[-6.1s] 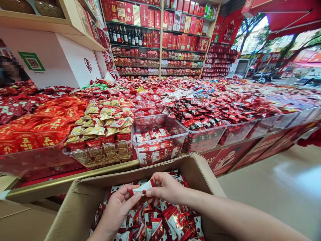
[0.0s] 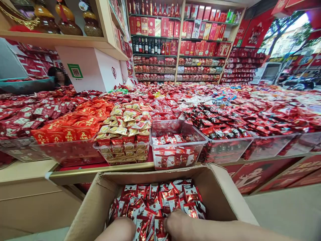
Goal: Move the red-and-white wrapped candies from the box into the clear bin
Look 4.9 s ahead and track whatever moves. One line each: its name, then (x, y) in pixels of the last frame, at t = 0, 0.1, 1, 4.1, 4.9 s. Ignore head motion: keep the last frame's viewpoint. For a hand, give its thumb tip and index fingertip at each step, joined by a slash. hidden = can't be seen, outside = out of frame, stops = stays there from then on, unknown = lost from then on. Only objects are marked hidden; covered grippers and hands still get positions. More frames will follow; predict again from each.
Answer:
left hand: outside/(131, 239) outside (152, 183)/(159, 186) unknown
right hand: outside/(172, 237) outside (163, 185)/(165, 191) (165, 176)/(163, 179) (157, 197)/(159, 192)

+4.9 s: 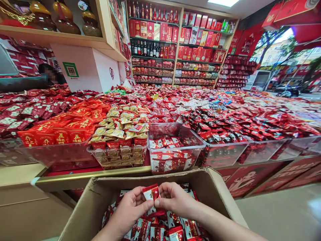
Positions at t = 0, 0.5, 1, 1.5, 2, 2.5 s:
red-and-white wrapped candy: hidden hidden hidden (157, 215) (154, 205) (159, 194)
right hand: (154, 206)/(156, 200) (178, 240)/(167, 223) (175, 235)/(173, 222) (158, 205)/(164, 207) (156, 202)/(163, 201) (163, 183)/(168, 188)

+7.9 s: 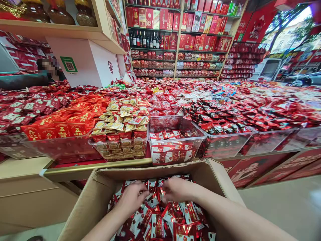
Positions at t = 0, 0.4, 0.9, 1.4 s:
red-and-white wrapped candy: hidden (157, 191) (154, 184) (153, 189)
left hand: (149, 192)/(150, 196) (152, 182)/(156, 187) (155, 186)/(157, 184) (153, 188)/(152, 190)
right hand: (164, 204)/(165, 195) (156, 194)/(159, 194) (157, 178)/(159, 188) (156, 198)/(159, 195)

